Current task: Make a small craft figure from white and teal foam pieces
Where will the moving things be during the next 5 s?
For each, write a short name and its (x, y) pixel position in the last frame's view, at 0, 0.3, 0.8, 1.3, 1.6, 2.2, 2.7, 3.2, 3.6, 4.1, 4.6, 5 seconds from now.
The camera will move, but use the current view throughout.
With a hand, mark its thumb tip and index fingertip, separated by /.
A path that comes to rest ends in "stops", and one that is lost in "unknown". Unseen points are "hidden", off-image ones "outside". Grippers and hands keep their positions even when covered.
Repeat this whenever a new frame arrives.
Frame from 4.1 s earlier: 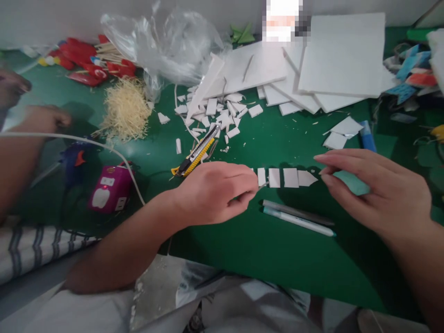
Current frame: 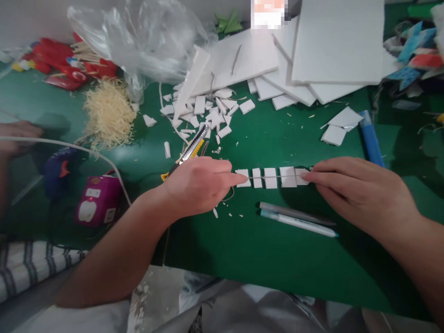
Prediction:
left hand: (228, 175)/(241, 181) (226, 177)/(241, 181) (227, 177)/(241, 181) (227, 176)/(239, 180) (227, 177)/(238, 181) (227, 178)/(238, 180) (224, 178)/(233, 184) (225, 179)/(234, 184) (226, 179)/(233, 183) (226, 177)/(234, 183) (225, 180)/(236, 183) (241, 182)/(238, 180)
right hand: (315, 177)/(304, 180) (311, 175)/(301, 178) (312, 175)/(302, 178) (310, 176)/(300, 179) (312, 177)/(300, 181) (316, 174)/(303, 177) (310, 176)/(299, 180) (307, 176)/(299, 180) (308, 175)/(299, 180) (312, 178)/(301, 181) (321, 185)/(301, 180) (320, 183)/(300, 180)

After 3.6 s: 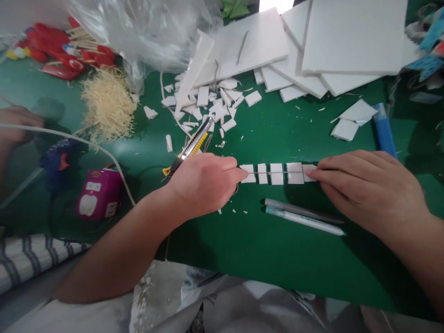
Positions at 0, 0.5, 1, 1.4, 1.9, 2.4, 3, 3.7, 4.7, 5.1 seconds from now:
yellow utility knife: (192, 144) (192, 144) (192, 144) (192, 144) (192, 144) (192, 144) (192, 144) (192, 148) (255, 166) (255, 187)
thin twine string: (278, 172) (278, 172) (278, 173) (279, 175) (283, 178) (282, 206) (271, 205) (268, 196) (308, 201) (307, 165)
left hand: (231, 174)/(237, 179) (231, 172)/(238, 178) (230, 175)/(240, 178) (246, 177)/(243, 176) (249, 180)/(254, 182) (256, 197)/(264, 198) (265, 208)/(267, 202) (184, 154)/(176, 158) (253, 197)/(227, 207) (247, 211)/(222, 216)
right hand: (318, 171)/(308, 176) (322, 174)/(310, 177) (331, 181)/(309, 176) (330, 179)/(309, 176) (325, 178)/(305, 177) outside/(393, 137) (273, 210)/(276, 213) (290, 199)/(294, 211) (324, 173)/(328, 183) (319, 169)/(328, 172)

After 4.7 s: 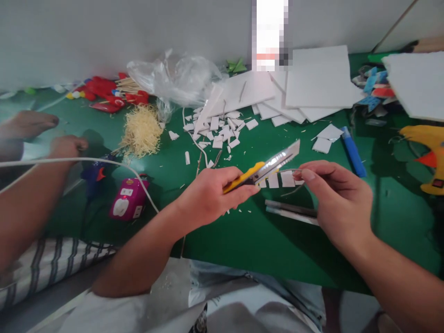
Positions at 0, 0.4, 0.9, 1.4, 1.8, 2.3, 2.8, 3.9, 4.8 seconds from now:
yellow utility knife: (255, 172) (256, 189) (256, 189) (261, 192) (263, 194) (262, 191) (256, 188) (253, 183) (253, 182)
thin twine string: (291, 190) (289, 167) (289, 169) (291, 174) (309, 178) (308, 178) (301, 175) (297, 171) (295, 168)
left hand: (254, 189)/(236, 198) (251, 203)/(232, 206) (253, 202)/(236, 204) (257, 207)/(243, 210) (258, 211)/(244, 213) (256, 205)/(243, 206) (253, 199)/(238, 202) (250, 193)/(237, 197) (255, 193)/(241, 200)
right hand: (298, 170)/(303, 177) (297, 169)/(303, 170) (293, 177)/(308, 156) (305, 179)/(302, 159) (306, 184)/(287, 170) (325, 171)/(291, 175) (298, 175)/(285, 172) (296, 175)/(300, 180) (292, 175)/(294, 169)

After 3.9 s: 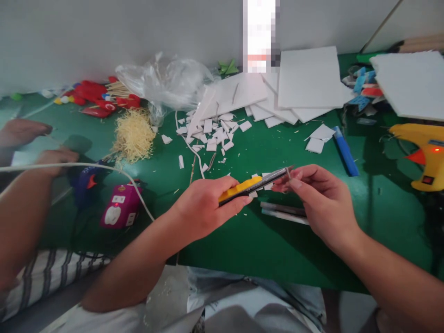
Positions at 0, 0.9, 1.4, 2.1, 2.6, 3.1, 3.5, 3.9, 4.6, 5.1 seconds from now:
yellow utility knife: (248, 186) (248, 184) (247, 181) (247, 180) (259, 192) (257, 193) (254, 192) (252, 195) (253, 196) (222, 159)
thin twine string: (289, 174) (287, 170) (286, 167) (281, 154) (291, 171) (294, 188) (292, 191) (282, 185) (282, 185) (306, 194)
left hand: (243, 197)/(231, 202) (249, 197)/(235, 205) (245, 195)/(233, 203) (247, 194)/(236, 202) (252, 207)/(243, 209) (252, 207)/(244, 208) (248, 203)/(250, 196) (254, 206)/(250, 208) (257, 200)/(245, 206) (224, 164)/(219, 170)
right hand: (288, 178)/(293, 183) (284, 178)/(287, 171) (285, 180)/(291, 180) (294, 176)/(296, 177) (319, 168)/(304, 154) (300, 176)/(287, 178) (292, 178)/(296, 180) (280, 187)/(285, 191) (278, 189)/(284, 196) (305, 163)/(310, 174)

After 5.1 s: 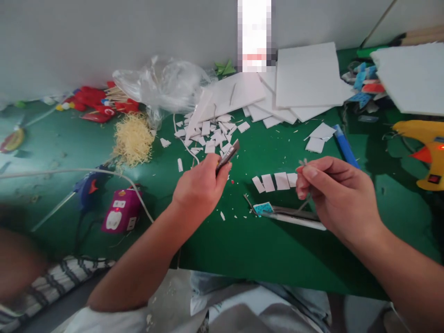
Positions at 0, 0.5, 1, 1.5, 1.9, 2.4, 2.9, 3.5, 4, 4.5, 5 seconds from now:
yellow utility knife: (219, 164) (209, 158) (214, 168) stops
thin twine string: (305, 199) (298, 200) (297, 202) (325, 200) (293, 230) (295, 231) (295, 225) (314, 194) (326, 184) (322, 183) (308, 192)
twine offcut: hidden hidden hidden hidden hidden hidden hidden (249, 217) (185, 243) (194, 244) (202, 245)
notched white and teal foam tail piece: (263, 209) (263, 209) (264, 210) (251, 191) (231, 181) (236, 187) (241, 189) stops
left hand: (222, 168)/(217, 174) (206, 162)/(206, 149) (269, 213)/(263, 202) (247, 194)/(244, 194) (229, 185)/(222, 188) (228, 192)/(236, 179) (280, 237)/(280, 216) (238, 225)/(237, 231) (137, 224)/(153, 232) (249, 212)/(254, 201) (292, 201)/(290, 203)
right hand: (302, 166)/(309, 177) (303, 174)/(317, 178) (309, 180)/(320, 184) (330, 201)/(322, 208) (366, 244)/(364, 238) (418, 259)/(405, 255) unknown

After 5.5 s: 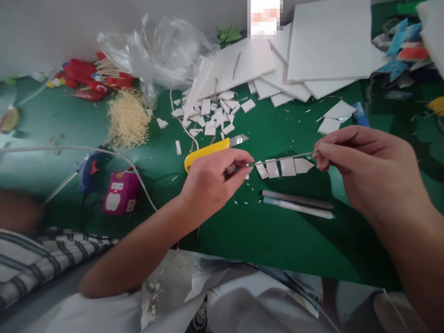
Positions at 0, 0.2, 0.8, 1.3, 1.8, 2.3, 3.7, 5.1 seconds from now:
thin twine string: (284, 158) (278, 161) (279, 163) (296, 237) (294, 234) (292, 233) (290, 228) (303, 185)
left hand: (247, 166)/(251, 164) (242, 165)/(246, 168) (245, 174)/(252, 175) (243, 176)/(252, 157) (249, 173)/(255, 157) (248, 177)/(249, 161) (266, 176)/(269, 159) (278, 190)/(280, 191)
right hand: (314, 150)/(323, 148) (303, 159)/(308, 159) (304, 155)/(312, 161) (306, 229)/(313, 231) (303, 229)/(310, 230) (301, 225)/(308, 227) (298, 226)/(302, 225) (329, 166)/(336, 163)

